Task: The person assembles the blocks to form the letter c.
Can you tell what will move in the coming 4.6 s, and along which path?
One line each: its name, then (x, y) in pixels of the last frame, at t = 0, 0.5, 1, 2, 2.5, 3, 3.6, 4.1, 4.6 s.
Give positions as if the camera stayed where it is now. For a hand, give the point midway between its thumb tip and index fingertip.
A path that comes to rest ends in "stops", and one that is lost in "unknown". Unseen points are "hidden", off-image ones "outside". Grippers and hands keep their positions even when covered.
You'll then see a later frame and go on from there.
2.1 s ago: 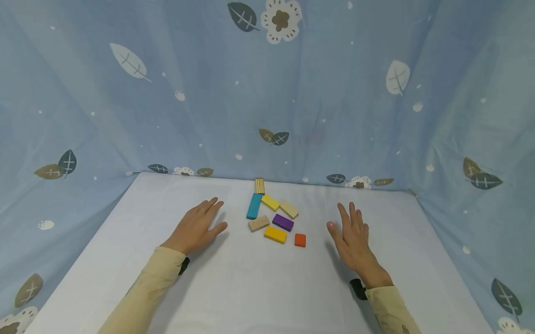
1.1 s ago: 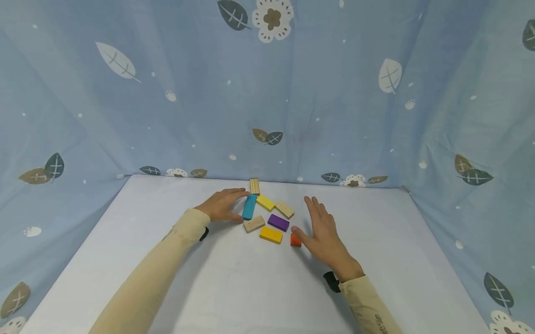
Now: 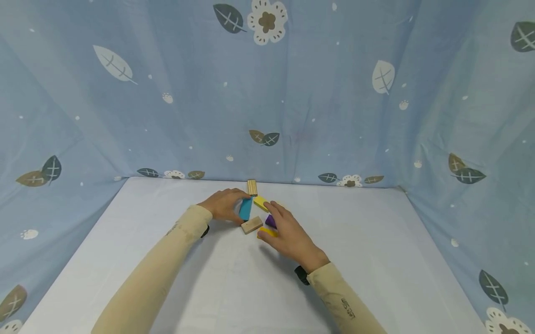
long teal block: (246, 210) (232, 216) (220, 238) (216, 252) (217, 252) (218, 252) (221, 251) stops
plain beige wooden block: (252, 225) (252, 225) (252, 225) (247, 227) (245, 227) (235, 225) (231, 226) stops
left hand: (245, 210) (231, 217) (218, 243) (214, 257) stops
right hand: (260, 220) (252, 221) (248, 220) (242, 231) (241, 230) (230, 224) (224, 228) stops

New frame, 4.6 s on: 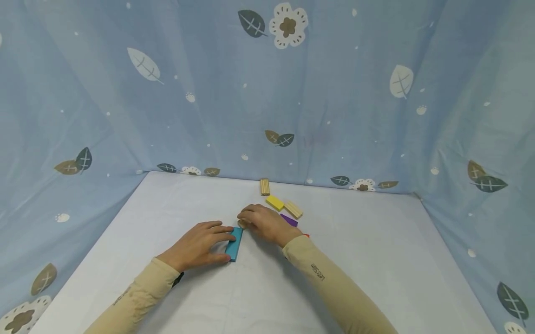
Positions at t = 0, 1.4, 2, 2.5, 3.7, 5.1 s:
left hand: (229, 252) (235, 237) stops
right hand: (239, 223) (274, 226) (280, 230) (277, 232) (273, 238) (271, 238)

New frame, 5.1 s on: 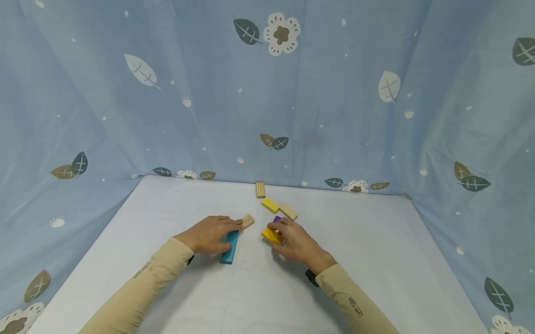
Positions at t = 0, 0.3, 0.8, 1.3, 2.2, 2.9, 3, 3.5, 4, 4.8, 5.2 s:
golden orange-yellow block: (273, 236) (265, 241) (251, 259) (245, 269) (236, 278) stops
right hand: (267, 239) (260, 245) (245, 262) (240, 273) (234, 284) (232, 283) (232, 283) (237, 276) (250, 253) (279, 220) (279, 221)

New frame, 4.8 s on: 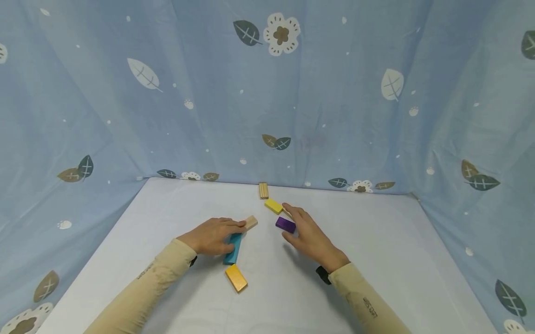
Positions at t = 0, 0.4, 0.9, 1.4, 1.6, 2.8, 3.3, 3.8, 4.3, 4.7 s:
purple block: (286, 225) (286, 225) (286, 225) (285, 224) (285, 224) (284, 223) (276, 218) (268, 218) stops
right hand: (282, 221) (282, 221) (281, 221) (280, 225) (280, 225) (280, 226) (273, 220) (264, 219) stops

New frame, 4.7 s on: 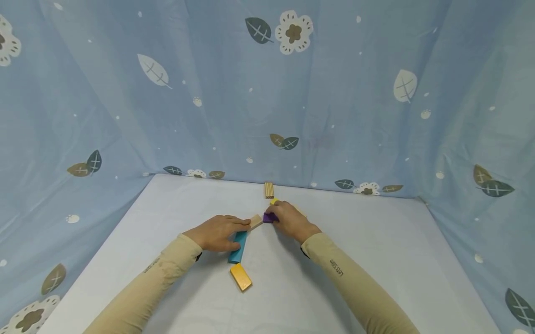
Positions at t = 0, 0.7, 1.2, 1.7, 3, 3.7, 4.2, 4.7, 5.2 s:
lemon yellow block: (274, 201) (274, 201) (274, 201) (274, 201) (275, 202) (276, 199) (278, 197) (279, 208) (283, 230)
right hand: (268, 219) (268, 220) (268, 220) (272, 215) (273, 205) (273, 202) (274, 198) (273, 210) (276, 234)

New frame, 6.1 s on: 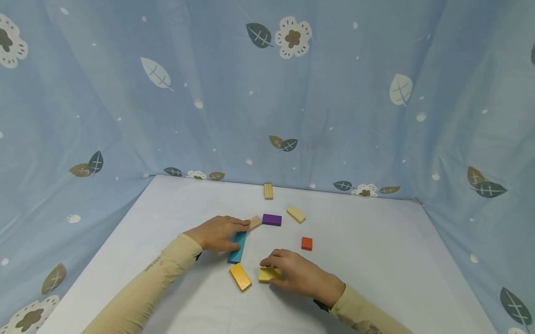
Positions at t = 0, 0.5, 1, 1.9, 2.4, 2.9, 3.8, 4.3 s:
lemon yellow block: (269, 275) (269, 278) (265, 282) (263, 285) stops
right hand: (263, 278) (263, 284) (259, 288) (256, 291) (256, 290) (260, 274) (285, 217) (291, 209)

